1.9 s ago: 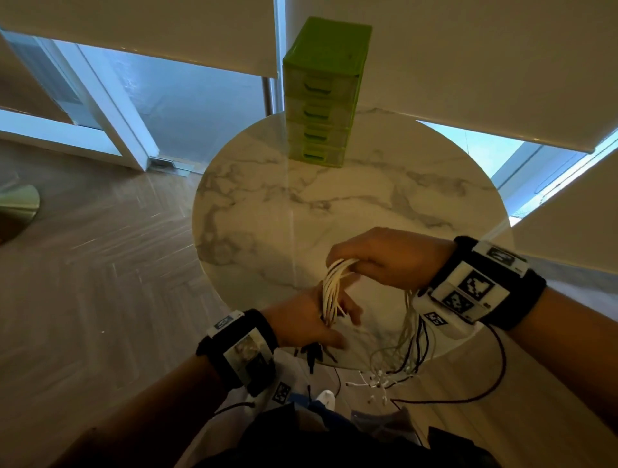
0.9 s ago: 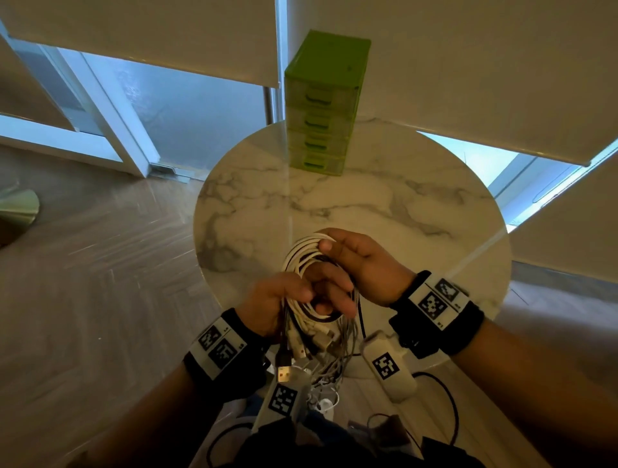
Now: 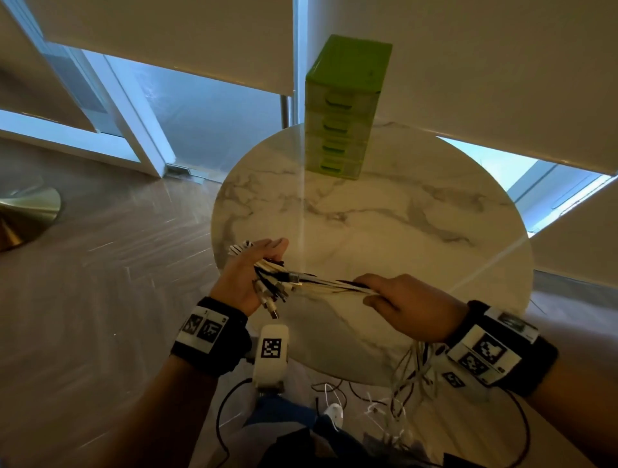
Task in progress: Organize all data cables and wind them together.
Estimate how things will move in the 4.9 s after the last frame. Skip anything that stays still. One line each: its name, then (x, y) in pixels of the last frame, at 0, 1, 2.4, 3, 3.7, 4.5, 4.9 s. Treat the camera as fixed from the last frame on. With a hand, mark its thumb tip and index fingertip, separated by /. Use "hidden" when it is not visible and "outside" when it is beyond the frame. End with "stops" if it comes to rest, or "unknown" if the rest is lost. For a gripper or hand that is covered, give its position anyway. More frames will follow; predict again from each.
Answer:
bundle of black and white data cables: (273, 278) (333, 327) (320, 324) (331, 303) (291, 248) (261, 238) (284, 259)
left hand: (278, 245)/(284, 242) (369, 294)/(398, 325) (354, 336)/(368, 321) (364, 280)/(367, 293) (293, 203)/(299, 204) (254, 194)/(274, 194) (287, 217)/(299, 214)
right hand: (361, 293)/(345, 281) (341, 280)/(334, 272) (343, 301)/(335, 303) (358, 273)/(325, 248) (340, 253)/(333, 257) (320, 270)/(305, 268) (326, 276)/(322, 268)

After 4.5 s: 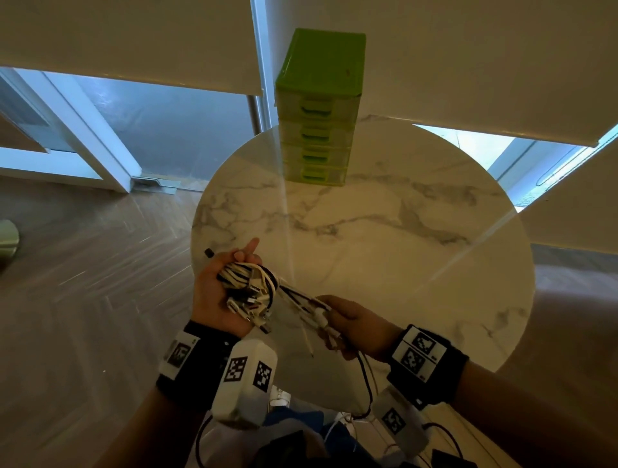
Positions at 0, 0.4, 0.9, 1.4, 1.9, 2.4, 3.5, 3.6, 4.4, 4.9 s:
bundle of black and white data cables: (251, 290) (280, 305) (294, 300) (280, 303) (301, 308) (313, 305) (305, 313) (308, 311) (251, 285) (319, 297)
left hand: (237, 251)/(259, 232) (278, 265)/(291, 255) (307, 253)/(307, 254) (276, 266)/(289, 246) (312, 332)/(305, 325) (341, 328)/(324, 334) (331, 295)/(333, 308) (322, 284)/(323, 292) (237, 244)/(244, 250) (337, 254)/(346, 273)
right hand: (322, 310)/(305, 311) (328, 314)/(322, 301) (298, 295)/(286, 274) (304, 327)/(305, 327) (317, 350)/(319, 353) (325, 309)/(334, 315) (321, 287)/(314, 287) (316, 281)/(307, 275) (337, 330)/(330, 321) (348, 275)/(325, 286)

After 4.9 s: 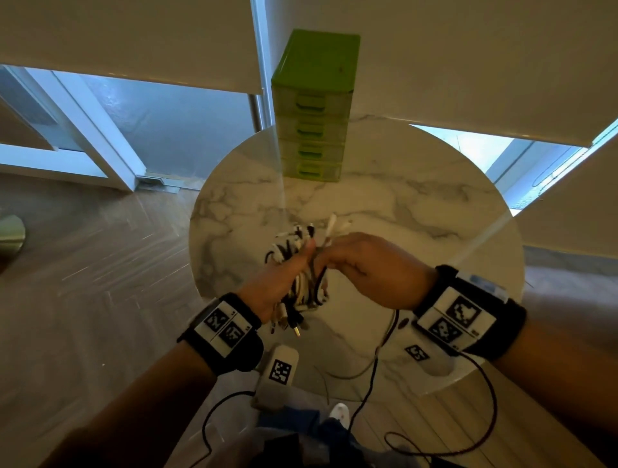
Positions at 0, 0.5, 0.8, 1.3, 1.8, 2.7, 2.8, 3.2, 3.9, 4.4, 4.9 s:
bundle of black and white data cables: (304, 278) (322, 278) (282, 249) (296, 279) (327, 302) (316, 310) (326, 309) (314, 278) (300, 272) (306, 294) (324, 289)
left hand: (321, 236)/(333, 258) (331, 277)/(339, 273) (283, 215)/(297, 208) (314, 242)/(323, 259) (337, 325)/(347, 319) (295, 255)/(338, 283) (308, 247)/(358, 283) (312, 275)/(326, 271) (328, 286)/(321, 277) (317, 262)/(333, 274) (339, 296)/(353, 282)
right hand: (333, 256)/(311, 267) (358, 226)/(349, 223) (348, 293)/(333, 284) (360, 270)/(328, 270) (339, 245)/(332, 244) (319, 269)/(302, 267) (313, 257)/(301, 252) (337, 246)/(327, 238) (336, 313)/(336, 314) (322, 283)/(309, 282) (321, 260)/(310, 232)

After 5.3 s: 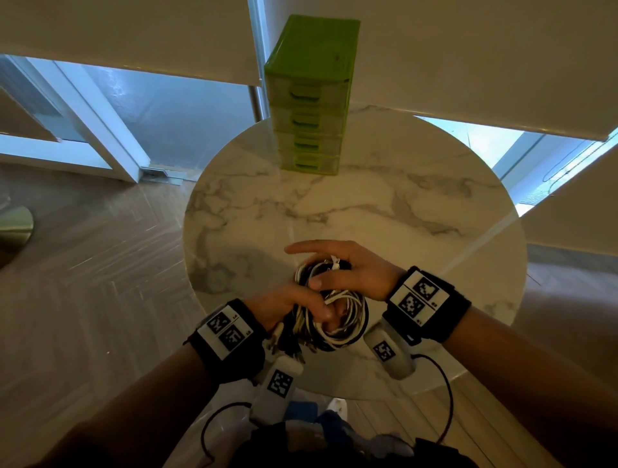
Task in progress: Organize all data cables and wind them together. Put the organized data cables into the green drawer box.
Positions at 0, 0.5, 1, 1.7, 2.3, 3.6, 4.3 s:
bundle of black and white data cables: (326, 307) (332, 303) (330, 280) (308, 281) (248, 196) (283, 199) (293, 186)
left hand: (331, 313)/(344, 309) (342, 297)/(343, 283) (341, 268)/(341, 230) (301, 262)/(303, 241) (240, 179)/(238, 165) (287, 184)/(297, 168) (289, 168)/(290, 153)
right hand: (307, 279)/(288, 249) (310, 251)/(317, 263) (330, 224)/(325, 242) (346, 216)/(323, 239) (307, 190)/(304, 189) (280, 160)/(288, 143) (301, 171)/(300, 174)

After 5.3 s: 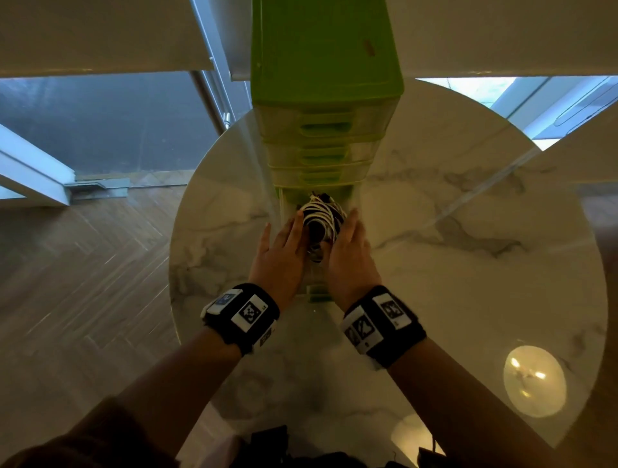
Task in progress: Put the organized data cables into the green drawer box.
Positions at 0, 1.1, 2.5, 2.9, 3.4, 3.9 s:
bundle of black and white data cables: (322, 224) (331, 225) (328, 198) (323, 202) (320, 204) (317, 204)
translucent drawer with green handle: (318, 265) (318, 265) (322, 243) (325, 241) (322, 238) (318, 237)
left hand: (303, 256)/(306, 224) (326, 160)/(344, 98) (345, 255)/(319, 198) (349, 256)/(316, 183) (348, 257)/(319, 188) (343, 256)/(317, 187)
right hand: (325, 242)/(354, 212) (330, 289)/(316, 224) (314, 252)/(313, 199) (324, 265)/(313, 203) (325, 263)/(322, 195) (328, 267)/(320, 211)

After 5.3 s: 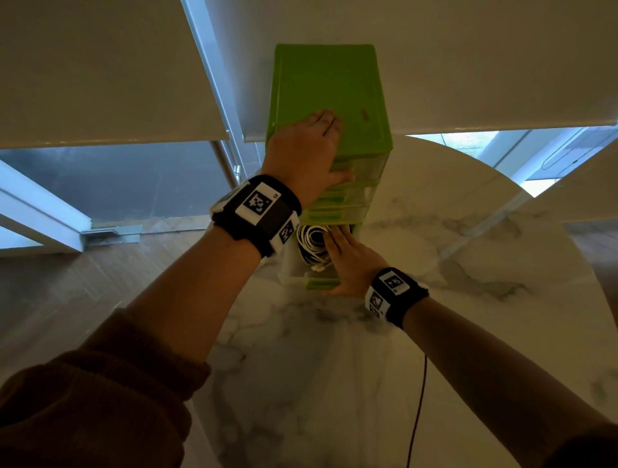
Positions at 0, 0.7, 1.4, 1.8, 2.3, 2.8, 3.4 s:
bundle of black and white data cables: (317, 243) (318, 238) (323, 236) (325, 233) (323, 231) hidden hidden
translucent drawer with green handle: (315, 267) (316, 258) (311, 259) (313, 257) (318, 246) (322, 228) (328, 229)
right hand: (322, 291)/(327, 230) (337, 294)/(334, 254) (298, 278)/(303, 235) (312, 277)/(311, 247) (334, 259)/(327, 252) (334, 229)/(344, 223) (329, 269)/(339, 275)

